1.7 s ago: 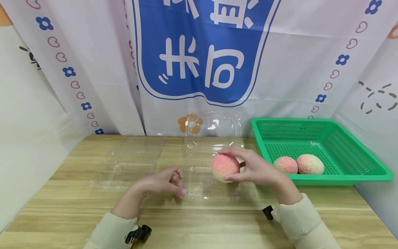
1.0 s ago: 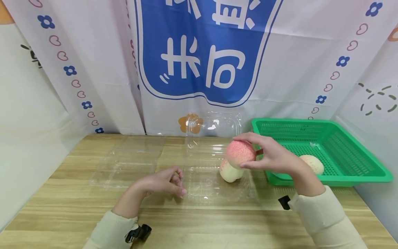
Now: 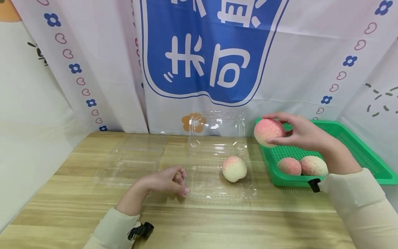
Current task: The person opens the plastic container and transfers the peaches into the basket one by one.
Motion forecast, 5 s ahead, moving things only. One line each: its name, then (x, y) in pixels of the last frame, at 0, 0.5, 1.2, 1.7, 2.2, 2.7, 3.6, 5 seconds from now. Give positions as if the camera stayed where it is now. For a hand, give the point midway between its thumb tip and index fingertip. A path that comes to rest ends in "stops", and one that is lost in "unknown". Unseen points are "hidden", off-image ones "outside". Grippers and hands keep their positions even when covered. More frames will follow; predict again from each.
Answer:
pink peach: (269, 132) (277, 126) (282, 123) (280, 127) (278, 128) (277, 134) (277, 145) (280, 148)
right hand: (259, 132) (268, 124) (273, 120) (271, 125) (269, 125) (269, 131) (266, 142) (263, 130)

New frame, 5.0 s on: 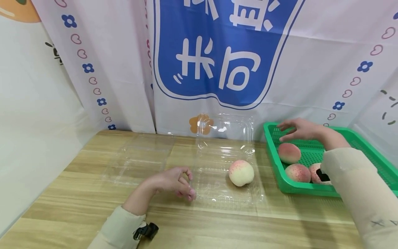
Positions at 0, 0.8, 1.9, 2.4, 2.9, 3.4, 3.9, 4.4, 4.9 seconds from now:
right hand: (272, 134) (268, 124) (242, 149) (233, 158) (228, 166) (228, 175) stops

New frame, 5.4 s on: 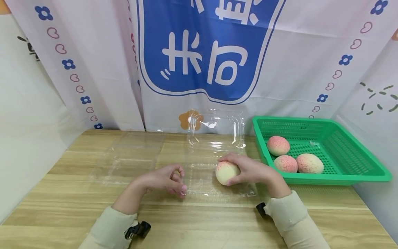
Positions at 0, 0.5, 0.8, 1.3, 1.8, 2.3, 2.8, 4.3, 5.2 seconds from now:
pale yellow peach: (227, 173) (228, 171) (231, 168) (238, 162) (249, 154) (261, 148) (277, 143) (324, 141) (336, 150)
right hand: (217, 172) (217, 170) (219, 168) (226, 162) (238, 154) (250, 148) (267, 141) (313, 137) (326, 145)

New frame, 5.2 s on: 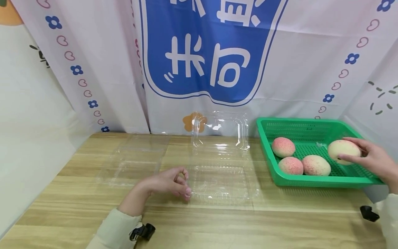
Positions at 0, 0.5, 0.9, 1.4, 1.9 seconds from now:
pale yellow peach: (344, 151) (342, 155) (340, 159) (339, 162) (338, 166)
right hand: (333, 146) (330, 149) (329, 152) (327, 155) (326, 158)

